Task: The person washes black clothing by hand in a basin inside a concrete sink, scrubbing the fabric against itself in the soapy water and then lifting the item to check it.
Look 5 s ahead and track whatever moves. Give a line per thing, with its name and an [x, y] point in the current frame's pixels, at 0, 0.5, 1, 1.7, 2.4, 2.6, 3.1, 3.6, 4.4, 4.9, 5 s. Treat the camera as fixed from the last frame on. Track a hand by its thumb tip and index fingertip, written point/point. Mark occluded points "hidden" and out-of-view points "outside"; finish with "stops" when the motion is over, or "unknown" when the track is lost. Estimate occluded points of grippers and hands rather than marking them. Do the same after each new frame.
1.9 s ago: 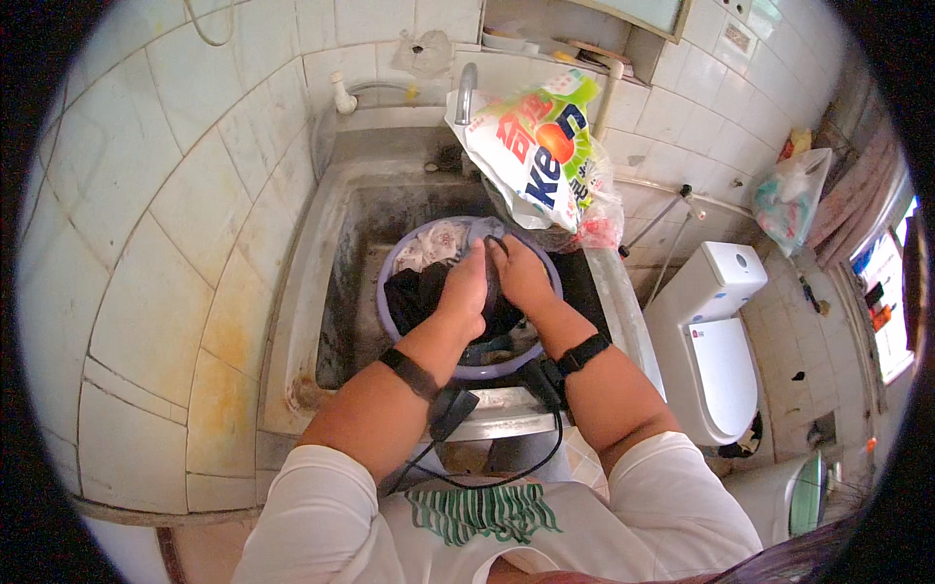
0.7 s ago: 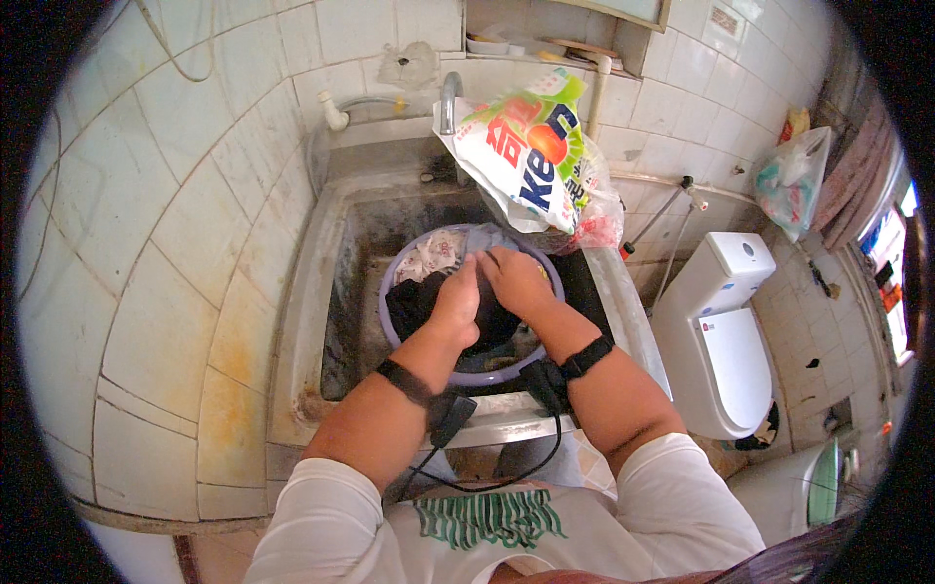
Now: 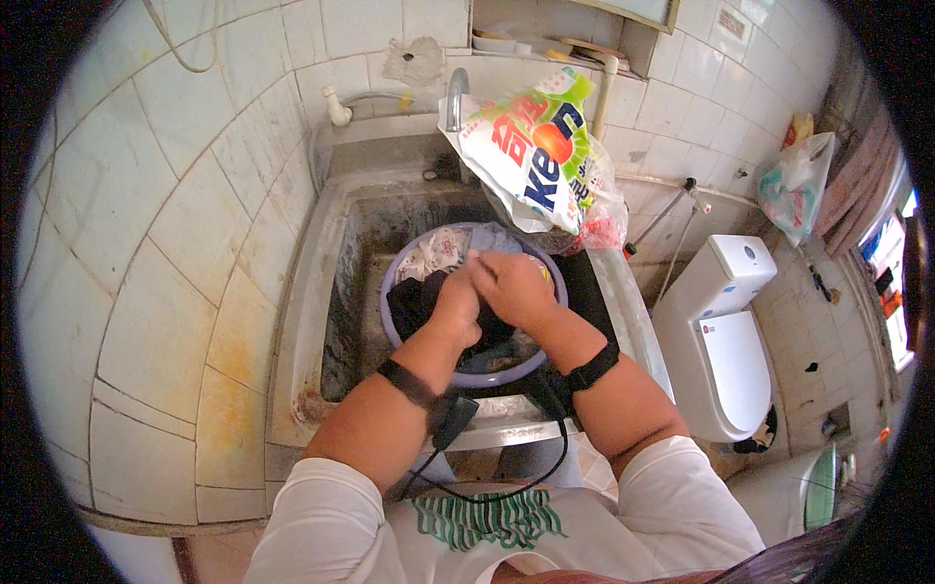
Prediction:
black garment: [489, 324] [494, 318] [495, 318] [499, 288] [511, 268] [500, 262] [489, 279] [476, 296] [491, 283] stops
left hand: [472, 254]/[498, 262] [473, 254]/[495, 264] [482, 250]/[503, 262] [474, 252]/[479, 244] [477, 290]/[465, 281] [452, 250]/[459, 248] [447, 242]/[460, 245] [442, 269]/[447, 258] [449, 236]/[457, 239] [454, 246]/[463, 246] [454, 250]/[459, 239]
right hand: [472, 266]/[483, 268] [481, 256]/[490, 263] [484, 254]/[493, 259] [521, 229]/[516, 238] [562, 225]/[556, 196] [562, 234]/[562, 189] [550, 233]/[553, 213] [521, 234]/[526, 249] [528, 222]/[518, 224] [550, 222]/[552, 205] [548, 224]/[552, 203]

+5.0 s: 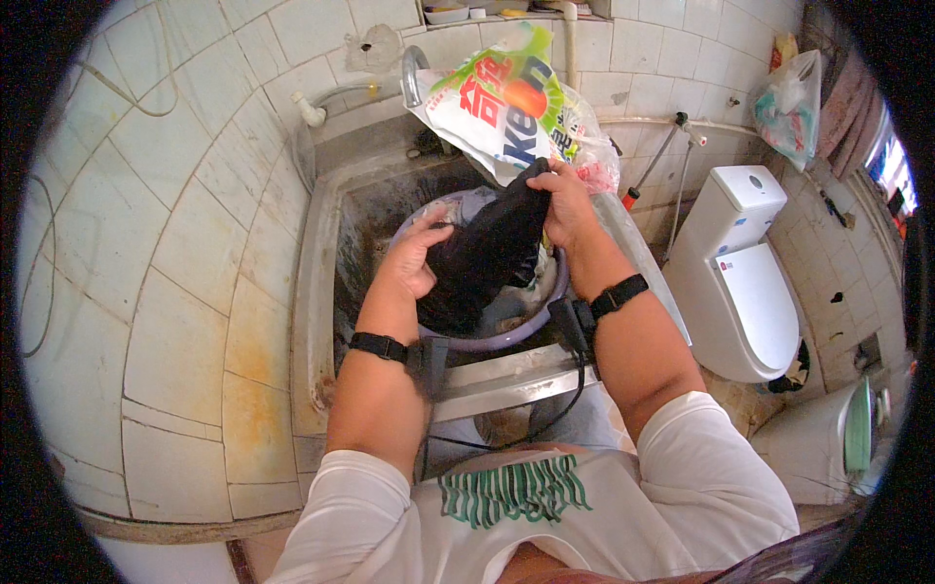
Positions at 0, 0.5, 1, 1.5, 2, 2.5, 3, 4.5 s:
black garment: [488, 251] [464, 260] [437, 192] [466, 253] [481, 259] [479, 255] [470, 239] [494, 265]
left hand: [443, 221]/[448, 209] [417, 210]/[412, 193] [375, 112]/[381, 96] [442, 299]/[453, 270] [458, 320]/[487, 310] [455, 293]/[444, 283] [431, 199]/[433, 210] [464, 231]/[483, 229]
right hand: [530, 179]/[533, 158] [510, 210]/[513, 195] [504, 131]/[504, 119] [499, 280]/[500, 268] [529, 305]/[510, 298] [514, 286]/[512, 281] [491, 188]/[489, 194] [480, 219]/[486, 210]

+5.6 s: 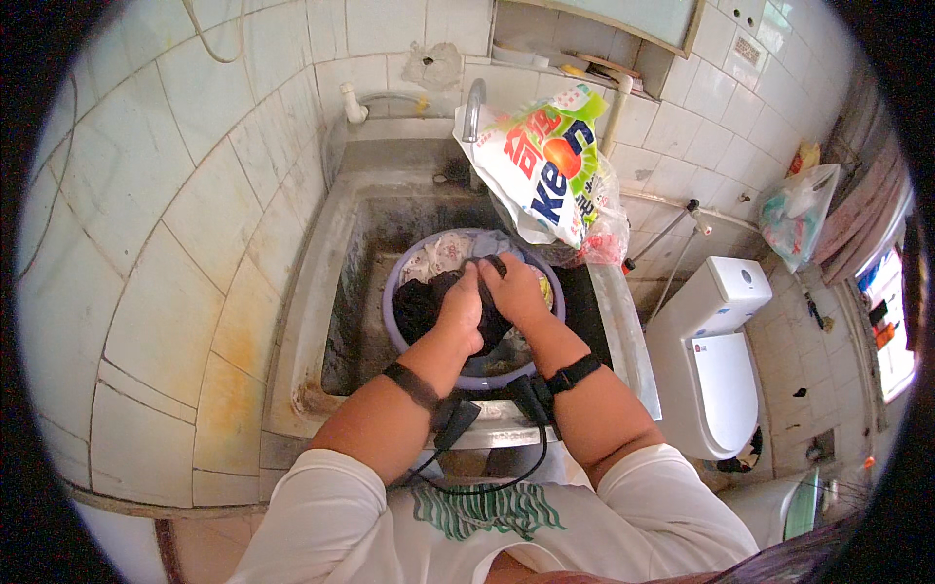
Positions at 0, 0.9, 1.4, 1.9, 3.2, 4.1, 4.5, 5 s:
right hand: [483, 264]/[496, 265] [472, 276]/[481, 278] [467, 279]/[477, 277] [466, 287]/[471, 284] [489, 265]/[498, 264] [489, 264]/[498, 264] [479, 270]/[488, 270] [482, 269]/[490, 270]

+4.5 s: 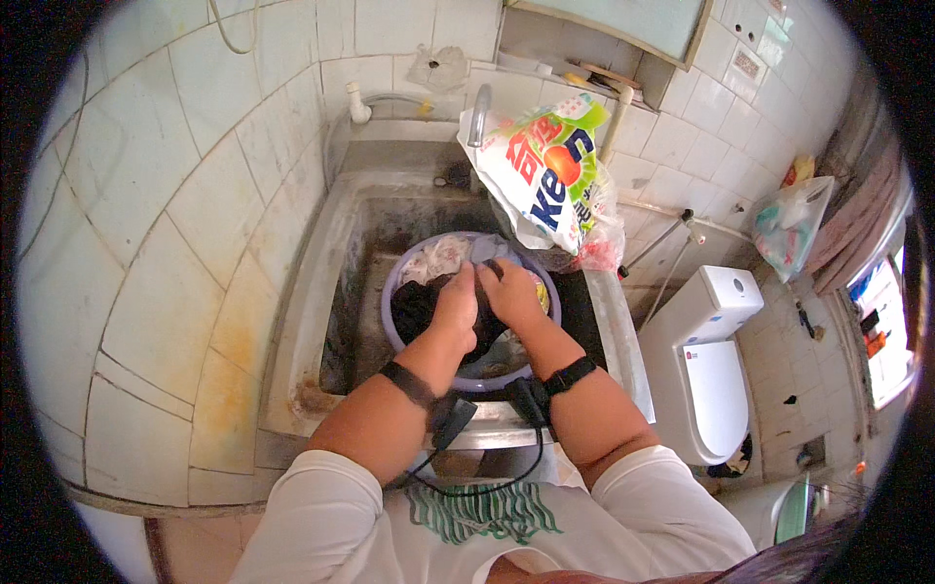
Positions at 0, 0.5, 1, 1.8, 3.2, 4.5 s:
black garment: [485, 314] [486, 316] [486, 288] [459, 308] [474, 304] [485, 314]
left hand: [462, 263]/[484, 272] [462, 259]/[481, 270] [472, 281]/[465, 263] [457, 272]/[454, 265] [453, 258]/[467, 255] [461, 270]/[484, 278]
right hand: [476, 273]/[485, 273] [479, 272]/[487, 274] [536, 236]/[523, 235] [499, 282]/[496, 272] [490, 263]/[480, 265] [479, 270]/[490, 274]

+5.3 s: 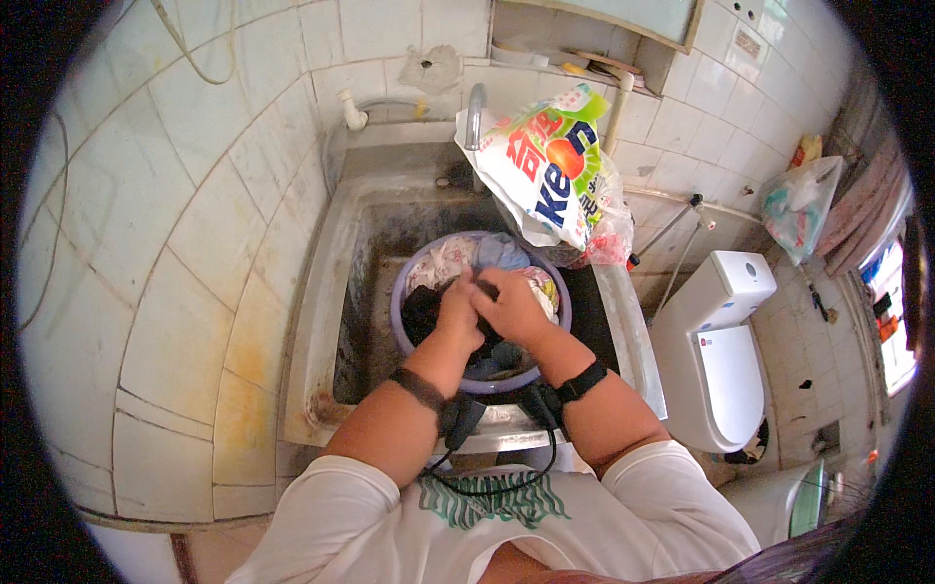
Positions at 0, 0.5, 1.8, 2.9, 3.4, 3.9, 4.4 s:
black garment: [484, 324] [490, 324] [496, 316] [477, 317] [482, 316] [471, 315] [489, 305]
left hand: [465, 267]/[489, 272] [472, 269]/[495, 273] [476, 266]/[501, 270] [480, 272]/[473, 264] [475, 362]/[470, 353] [471, 377]/[466, 352] [482, 285]/[476, 278]
right hand: [475, 286]/[482, 282] [479, 277]/[489, 277] [481, 276]/[489, 274] [499, 306]/[497, 288] [504, 366]/[501, 358] [502, 354]/[503, 352] [534, 255]/[526, 256]

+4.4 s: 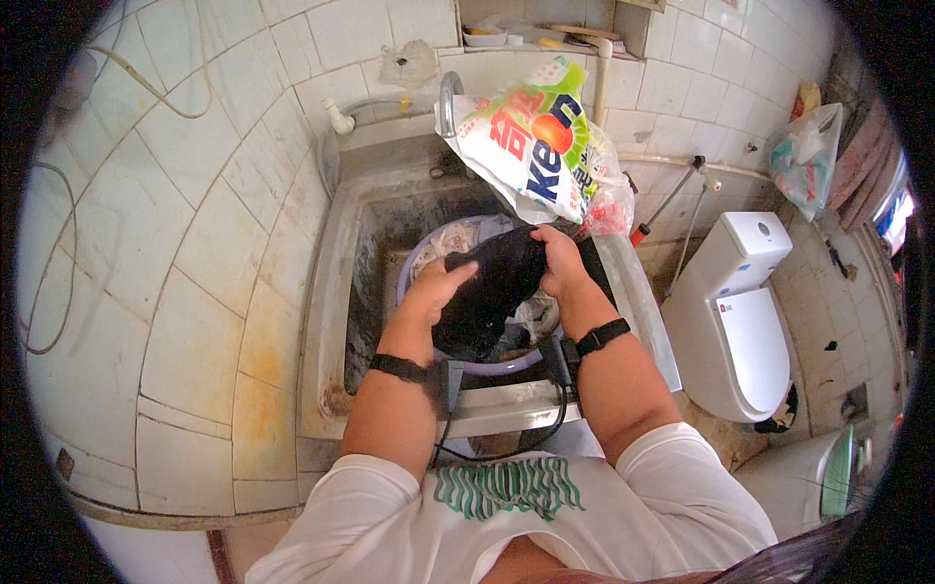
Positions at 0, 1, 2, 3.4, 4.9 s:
black garment: [491, 288] [504, 297] [482, 312] [498, 298] [487, 304]
left hand: [480, 269]/[475, 263] [479, 246]/[484, 258] [461, 252]/[486, 256] [480, 250]/[494, 261] [465, 253]/[484, 254]
right hand: [531, 233]/[524, 236] [489, 253]/[504, 251] [467, 270]/[476, 265] [497, 248]/[505, 252] [473, 264]/[483, 260]

